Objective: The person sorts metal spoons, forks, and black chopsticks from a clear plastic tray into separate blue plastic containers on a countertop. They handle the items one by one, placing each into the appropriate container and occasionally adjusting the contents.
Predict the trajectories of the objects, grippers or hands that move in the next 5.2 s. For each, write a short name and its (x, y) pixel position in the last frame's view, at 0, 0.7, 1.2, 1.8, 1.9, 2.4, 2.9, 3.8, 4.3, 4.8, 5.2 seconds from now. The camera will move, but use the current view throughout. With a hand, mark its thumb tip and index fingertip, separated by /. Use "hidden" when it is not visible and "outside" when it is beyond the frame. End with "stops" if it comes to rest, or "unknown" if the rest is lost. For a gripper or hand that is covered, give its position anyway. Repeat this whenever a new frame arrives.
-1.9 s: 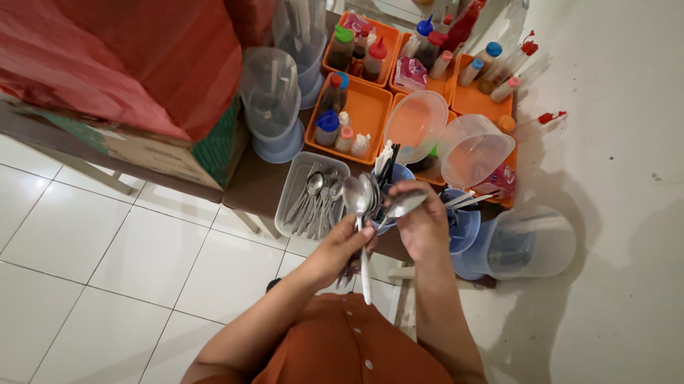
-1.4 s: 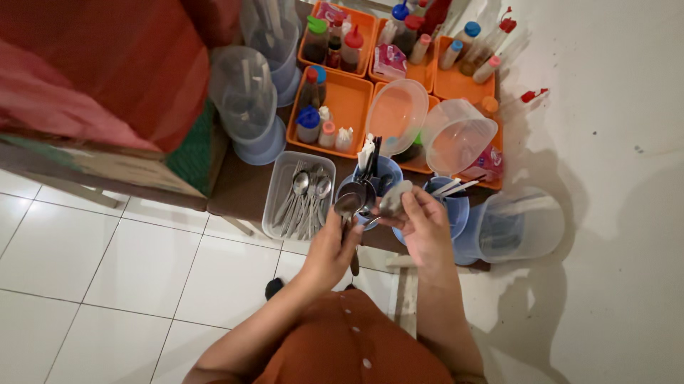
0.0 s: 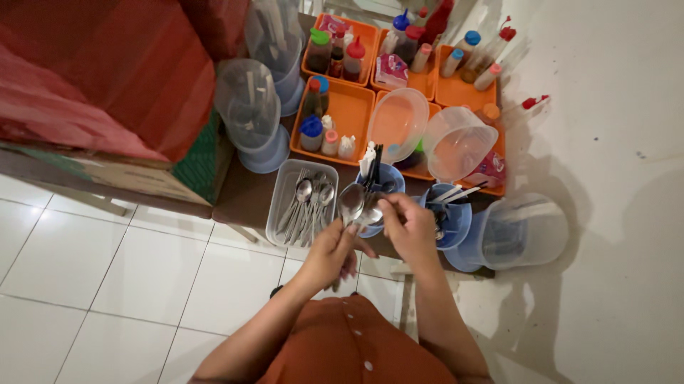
bunch of metal spoons and forks: (347, 222) (349, 222) (313, 209) (332, 222) (333, 222) (359, 226) (349, 213) (387, 227) (399, 223) (408, 229) (435, 226)
metal spoon: (366, 221) (391, 225) (439, 188) (385, 198) hidden hidden hidden hidden hidden hidden hidden
metal fork: hidden hidden hidden hidden hidden (387, 218) (453, 233) hidden hidden hidden hidden
left hand: (352, 229)/(359, 234) (355, 228)/(362, 226) (319, 213)/(335, 210) (343, 224)/(341, 230) (345, 226)/(345, 231) (363, 230)/(373, 221) (351, 219)/(364, 217) (386, 233)/(391, 234) (388, 236)/(392, 223) (394, 247)/(399, 242) (399, 247)/(403, 224)
right hand: (382, 207)/(381, 208) (420, 207)/(412, 200) (472, 183)/(475, 177) (397, 190)/(402, 188) (393, 197)/(388, 194) (417, 209)/(407, 202) (513, 216)/(506, 218) (459, 224)/(462, 220) (417, 220)/(410, 216) (439, 225)/(430, 212) (466, 223)/(464, 211)

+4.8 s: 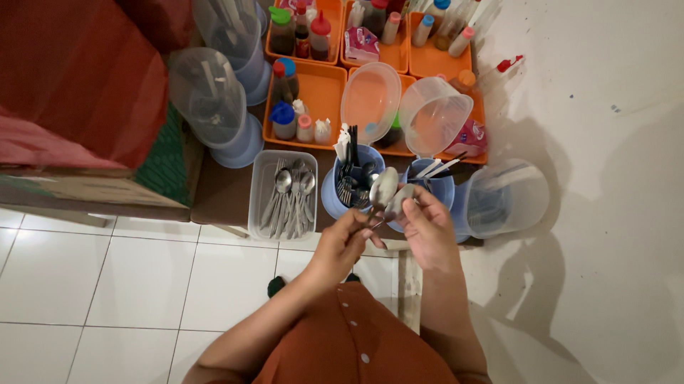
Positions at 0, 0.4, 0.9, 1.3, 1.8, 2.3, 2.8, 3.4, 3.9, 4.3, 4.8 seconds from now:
bunch of metal spoons and forks: (378, 211) (404, 204) (445, 180) (433, 193) (430, 201) (430, 201) (430, 201) (430, 201) hidden hidden hidden
bunch of metal spoons and forks: hidden hidden hidden hidden hidden hidden (283, 197) (268, 186) (281, 214) (303, 229) (308, 231)
metal fork: hidden hidden hidden hidden hidden hidden hidden hidden hidden (320, 219) (346, 214)
left hand: (369, 231)/(373, 225) (374, 230)/(374, 206) (307, 201)/(307, 184) (305, 214)/(304, 200) (334, 195)/(324, 177) (287, 201)/(269, 191) (288, 198)/(271, 192) (275, 182)/(273, 187) (292, 207)/(290, 208) (313, 224)/(317, 221) (316, 227)/(314, 223)
right hand: (410, 202)/(400, 190) (435, 196)/(433, 184) (455, 181)/(457, 180) (436, 208)/(444, 206) (391, 221)/(418, 207) (389, 237)/(398, 233) (371, 244)/(377, 235) (376, 253)/(384, 246) (366, 200)/(365, 185) (340, 183)/(330, 186) (370, 184)/(360, 187)

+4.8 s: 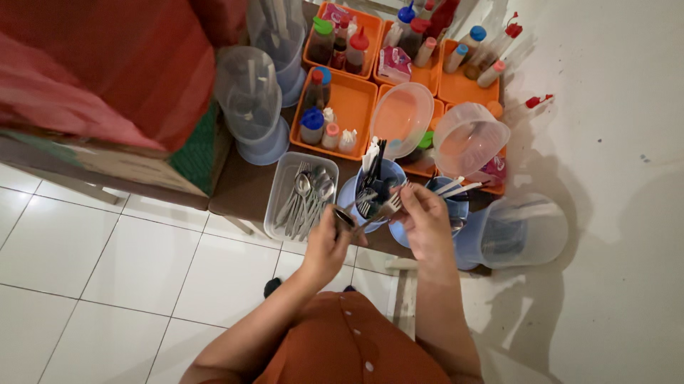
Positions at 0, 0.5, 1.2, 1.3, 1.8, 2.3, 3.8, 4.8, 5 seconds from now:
bunch of metal spoons and forks: (341, 225) (327, 216) (347, 220) (349, 220) (345, 213) (356, 228) (376, 218) (389, 211) (390, 210)
metal fork: (379, 214) (422, 201) hidden hidden hidden hidden hidden hidden hidden
metal fork: hidden hidden (367, 206) (374, 202) (394, 223) (427, 238) hidden hidden hidden
left hand: (349, 223)/(348, 219) (333, 214)/(344, 208) (355, 225)/(358, 218) (359, 223)/(361, 214) (352, 216)/(356, 212) (369, 233)/(373, 237) (375, 224)/(388, 221) (371, 230)/(376, 212) (369, 230)/(377, 204)
right hand: (408, 188)/(397, 190) (461, 188)/(456, 191) (414, 197)/(405, 194) (416, 201)/(394, 204) (438, 197)/(425, 201) (483, 203)/(469, 204) (444, 220)/(449, 217) (416, 208)/(396, 196) (419, 208)/(400, 197)

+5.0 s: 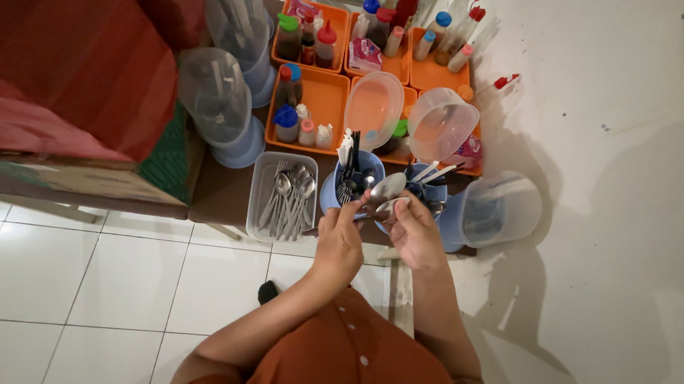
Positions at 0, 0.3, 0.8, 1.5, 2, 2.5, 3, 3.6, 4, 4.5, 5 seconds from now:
bunch of metal spoons and forks: (374, 207) (441, 191) (467, 198) (472, 199) (476, 200) (478, 195) (440, 194) (440, 200) (440, 201) (434, 204) (434, 204)
bunch of metal spoons and forks: hidden hidden hidden hidden hidden hidden hidden (293, 194) (289, 193) (285, 176) (319, 197)
left hand: (355, 228)/(361, 202) (357, 217)/(343, 178) (412, 367)/(423, 379) (404, 378)/(431, 317) (321, 261)/(373, 211) (315, 201)/(327, 187) (279, 180)/(279, 175) (304, 198)/(293, 190) (304, 193)/(296, 192) (292, 175)/(298, 179) (340, 206)/(351, 207)
right hand: (402, 202)/(383, 193) (479, 190)/(469, 184) (476, 200)/(476, 200) (483, 198)/(493, 190) (484, 198)/(503, 189) (485, 189)/(508, 181) (436, 190)/(451, 183) (436, 204)/(460, 188) (436, 207)/(454, 190) (372, 196)/(369, 184) (363, 184)/(355, 177)

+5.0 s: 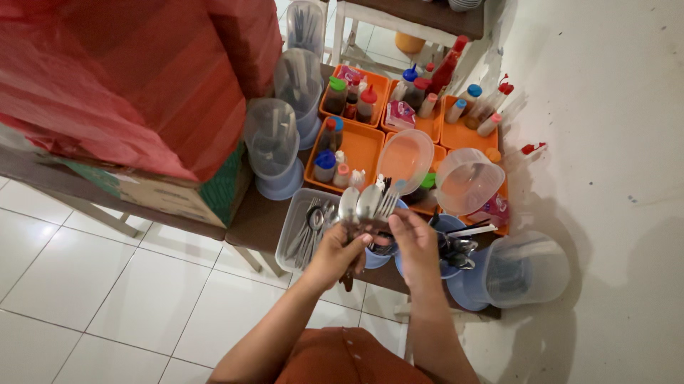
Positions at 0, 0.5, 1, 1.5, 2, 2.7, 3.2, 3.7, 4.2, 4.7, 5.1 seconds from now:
bunch of metal spoons and forks: (352, 226) (356, 233) (366, 237) (347, 240) (371, 249) (383, 254) (352, 238) (369, 247) (378, 247) (373, 248) (393, 244)
metal fork: (378, 219) (387, 233) (396, 247) (478, 280) (441, 263) hidden hidden hidden hidden hidden hidden
metal spoon: hidden hidden hidden hidden (388, 244) (408, 252) (494, 249) (462, 251) hidden hidden hidden
left hand: (369, 237)/(380, 240) (368, 240)/(377, 240) (366, 244)/(370, 246) (350, 247)/(361, 238) (373, 255)/(389, 258) (388, 266)/(390, 285) (359, 245)/(368, 240) (366, 256)/(378, 254) (375, 255)/(375, 253) (378, 258)/(376, 255) (374, 261)/(378, 248)
right hand: (394, 220)/(387, 213) (406, 221)/(394, 222) (425, 237)/(417, 228) (507, 282)/(513, 286) (445, 265)/(445, 268) (431, 244)/(418, 242) (535, 253)/(529, 246) (462, 262)/(458, 251) (421, 242)/(418, 232) (408, 232)/(407, 224) (419, 237)/(405, 225)

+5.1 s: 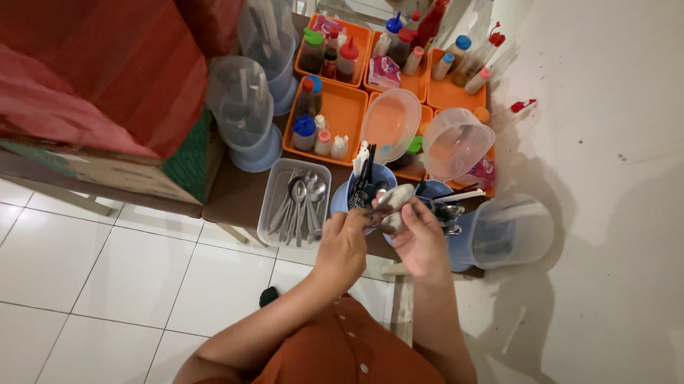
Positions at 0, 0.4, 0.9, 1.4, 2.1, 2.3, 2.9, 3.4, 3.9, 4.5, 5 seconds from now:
bunch of metal spoons and forks: (381, 215) (384, 219) (399, 231) (409, 195) (380, 190) (380, 190) hidden hidden hidden hidden hidden
bunch of metal spoons and forks: hidden hidden hidden hidden (296, 196) (296, 196) (292, 199) (333, 198) (351, 223) (359, 212) (333, 208)
metal spoon: hidden hidden hidden hidden hidden hidden hidden hidden hidden (368, 212) (406, 215)
left hand: (361, 234)/(364, 222) (366, 234)/(363, 213) (394, 265)/(392, 238) (297, 198)/(292, 186) (304, 199)/(285, 188) (296, 196)/(286, 189) (297, 196)/(291, 194) (334, 201)/(333, 199) (359, 228)/(369, 224) (366, 232)/(353, 207) (338, 213)/(341, 212)
right hand: (407, 206)/(391, 194) (433, 204)/(402, 185) (421, 217)/(406, 213) (431, 194)/(424, 179) (396, 205)/(405, 188) (406, 209)/(412, 194) (398, 204)/(400, 190) (366, 204)/(365, 192) (377, 196)/(387, 188) (378, 210)/(375, 200) (452, 197)/(444, 189)

